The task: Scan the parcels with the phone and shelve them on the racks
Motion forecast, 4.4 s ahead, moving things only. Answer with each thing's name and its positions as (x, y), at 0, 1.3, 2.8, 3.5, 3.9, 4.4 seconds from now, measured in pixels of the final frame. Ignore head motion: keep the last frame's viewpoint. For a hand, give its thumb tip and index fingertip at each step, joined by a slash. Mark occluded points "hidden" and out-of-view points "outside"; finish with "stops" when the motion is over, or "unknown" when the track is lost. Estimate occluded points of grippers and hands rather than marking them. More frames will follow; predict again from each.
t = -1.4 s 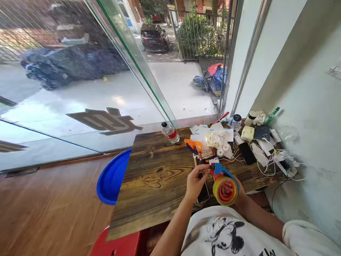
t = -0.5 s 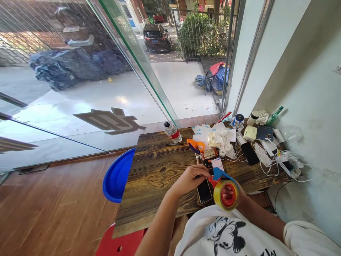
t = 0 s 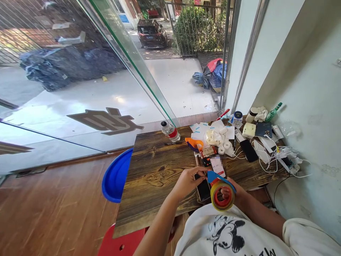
blue and red tape dispenser with tape roll: (221, 191) (241, 175) stops
smartphone in a tan case: (203, 189) (203, 189) (182, 211) (135, 253) (154, 237) (177, 221)
left hand: (205, 177)/(208, 172) (158, 228)/(163, 236) (184, 201)/(183, 203) (158, 223)/(156, 221) (160, 231)/(171, 203) (180, 222)/(186, 202)
right hand: (225, 177)/(225, 190) (217, 175)/(221, 169) (181, 234)/(176, 206) (167, 221)/(169, 213) (170, 228)/(174, 205) (188, 206)/(187, 196)

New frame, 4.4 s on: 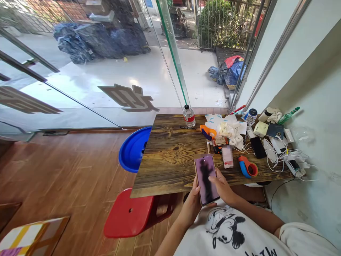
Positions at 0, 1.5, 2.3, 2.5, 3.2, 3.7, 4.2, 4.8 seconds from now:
smartphone in a tan case: (207, 179) outside hidden hidden hidden hidden hidden hidden

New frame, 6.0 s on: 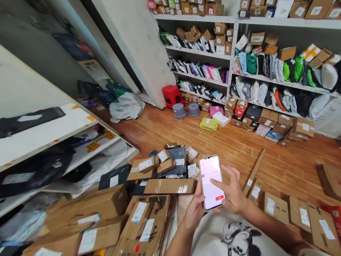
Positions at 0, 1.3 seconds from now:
smartphone in a tan case: (212, 182) (214, 117)
left hand: (205, 195)/(202, 171) (208, 116)/(217, 115)
right hand: (221, 203)/(212, 181) (211, 119)/(214, 118)

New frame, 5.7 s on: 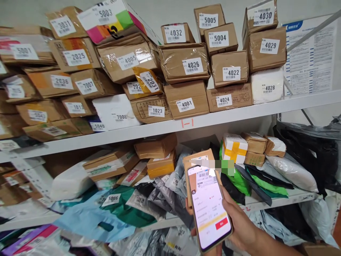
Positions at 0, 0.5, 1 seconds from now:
smartphone in a tan case: (209, 205) (238, 204) outside
small brown cardboard parcel with white shipping label: hidden (203, 184) (263, 159)
right hand: (219, 199)/(202, 186) (239, 230)/(239, 184) outside

